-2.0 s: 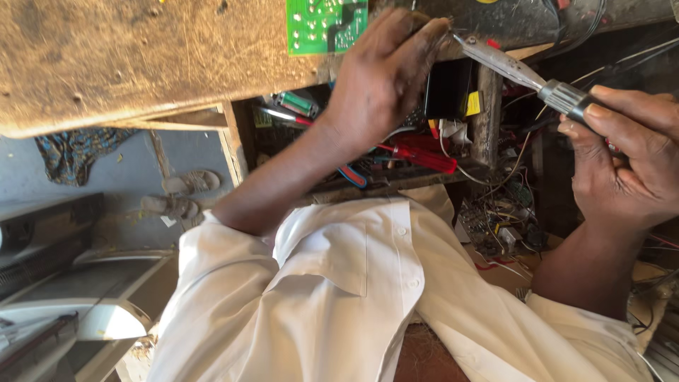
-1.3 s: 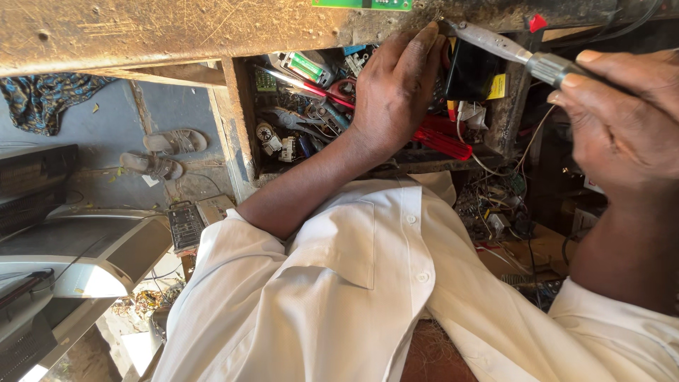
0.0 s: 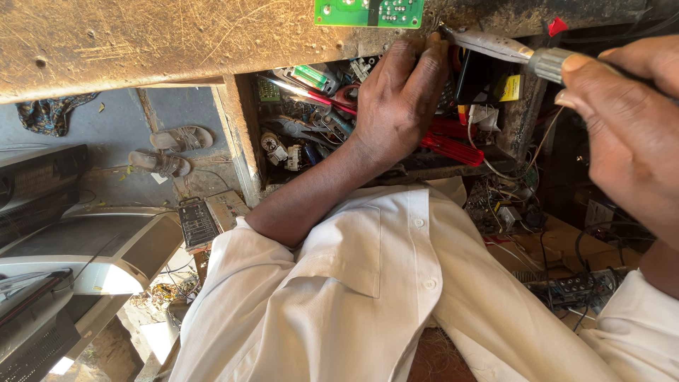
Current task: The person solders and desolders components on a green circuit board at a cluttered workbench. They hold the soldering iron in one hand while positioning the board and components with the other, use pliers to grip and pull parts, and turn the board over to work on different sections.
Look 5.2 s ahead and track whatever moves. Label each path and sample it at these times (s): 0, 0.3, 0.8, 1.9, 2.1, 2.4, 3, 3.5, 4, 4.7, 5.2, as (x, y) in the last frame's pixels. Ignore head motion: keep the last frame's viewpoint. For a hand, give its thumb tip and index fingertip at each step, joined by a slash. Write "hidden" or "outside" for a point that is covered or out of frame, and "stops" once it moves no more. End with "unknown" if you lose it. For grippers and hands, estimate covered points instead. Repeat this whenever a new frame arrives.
soldering iron with black handle: (547, 64) (545, 62) (525, 77) (523, 77) (520, 72) (523, 75) (524, 72) (526, 65) (511, 89) (520, 81) (619, 64)
small black component with metal pins: (439, 29) (437, 29) (433, 28) (432, 26) (432, 27) (432, 27) (430, 26) (426, 25) (421, 21) (421, 23) (437, 22)
left hand: (440, 68)/(441, 38) (441, 67)/(441, 36) (436, 61)/(430, 32) (429, 52)/(421, 24) (425, 57)/(421, 25) (427, 52)/(420, 25) (421, 55)/(417, 22) (421, 53)/(415, 25) (412, 56)/(415, 31) (420, 49)/(413, 28) (427, 45)/(425, 20)
right hand: (573, 97)/(575, 71) (577, 93)/(580, 74) (550, 117)/(554, 94) (532, 103)/(540, 80) (538, 101)/(532, 80) (537, 104)/(537, 85) (538, 104)/(549, 79) (542, 92)/(558, 72) (521, 125)/(531, 101) (536, 106)/(551, 85) (637, 102)/(656, 77)

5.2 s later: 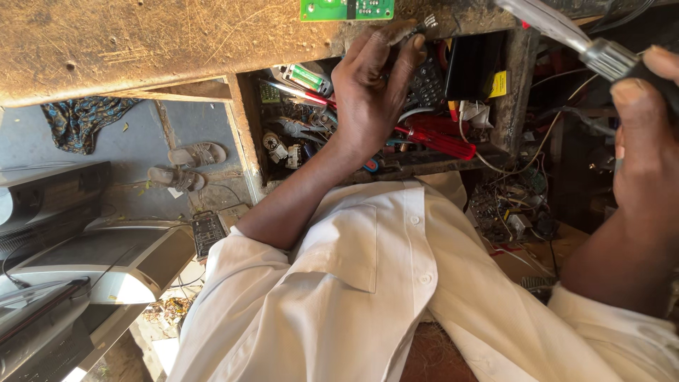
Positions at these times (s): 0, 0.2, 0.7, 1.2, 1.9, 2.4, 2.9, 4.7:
soldering iron with black handle: (605, 58) (619, 69) (619, 86) (603, 94) (606, 95) (612, 97) (619, 97) (623, 106)
small black component with metal pins: (424, 25) (434, 32) (442, 37) (427, 36) (435, 28) (448, 14) (454, 16) hidden
left hand: (417, 47)/(413, 24) (423, 49)/(424, 25) (427, 48)/(433, 25) (422, 55)/(416, 39) (424, 51)/(428, 28) (412, 44)/(441, 5) (416, 45)/outside unknown
right hand: (626, 93)/(643, 69) (644, 101)/(656, 80) (642, 128)/(657, 119) (625, 123)/(643, 108) (625, 122)/(647, 108) (629, 125)/(651, 111) (637, 127)/(659, 114) (661, 143)/outside

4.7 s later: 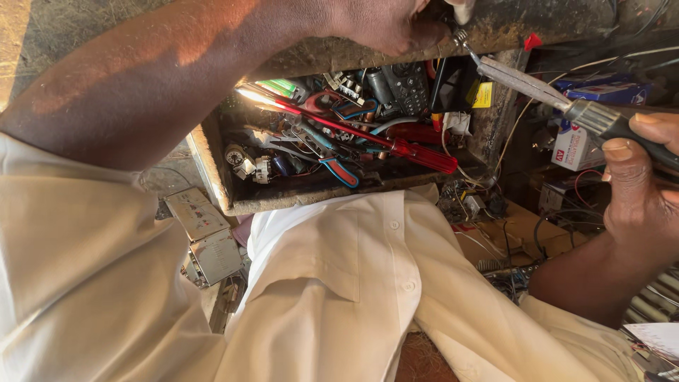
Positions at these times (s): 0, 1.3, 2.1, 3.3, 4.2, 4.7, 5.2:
soldering iron with black handle: (587, 115) (587, 106) (588, 102) (576, 79) (582, 69) (581, 70) (618, 88)
small black component with metal pins: hidden (462, 24) (463, 25) (457, 22) (455, 23) (447, 9) outside
right hand: (616, 154)/(636, 140) (617, 141)/(638, 128) (616, 146)/(634, 128) (603, 120)/(612, 89) (610, 105)/(614, 72) (608, 106)/(616, 75) unknown

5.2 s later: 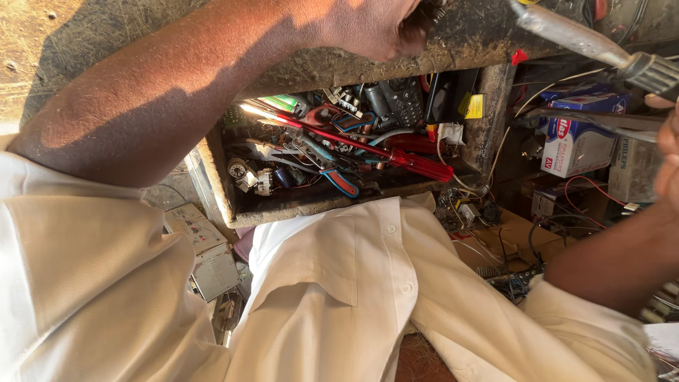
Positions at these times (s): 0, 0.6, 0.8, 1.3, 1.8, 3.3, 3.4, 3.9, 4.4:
soldering iron with black handle: (601, 97) (636, 112) (662, 102) outside (654, 2) outside stops
small black component with metal pins: (435, 13) (430, 15) (424, 14) (410, 13) (426, 14) outside outside outside outside
left hand: (418, 36)/(420, 17) (415, 61)/(439, 25) (398, 49)/(417, 15) (377, 27)/outside (389, 27)/(416, 6) outside outside outside outside

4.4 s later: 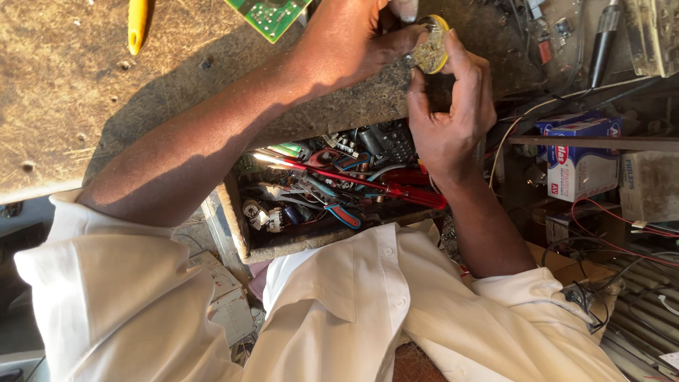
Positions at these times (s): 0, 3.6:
soldering iron with black handle: (608, 20) (543, 110)
round yellow flux tin: (430, 44) (494, 34)
left hand: (420, 36)/(409, 22) (420, 47)/(423, 41)
right hand: (419, 72)/(453, 33) (564, 129)/(592, 121)

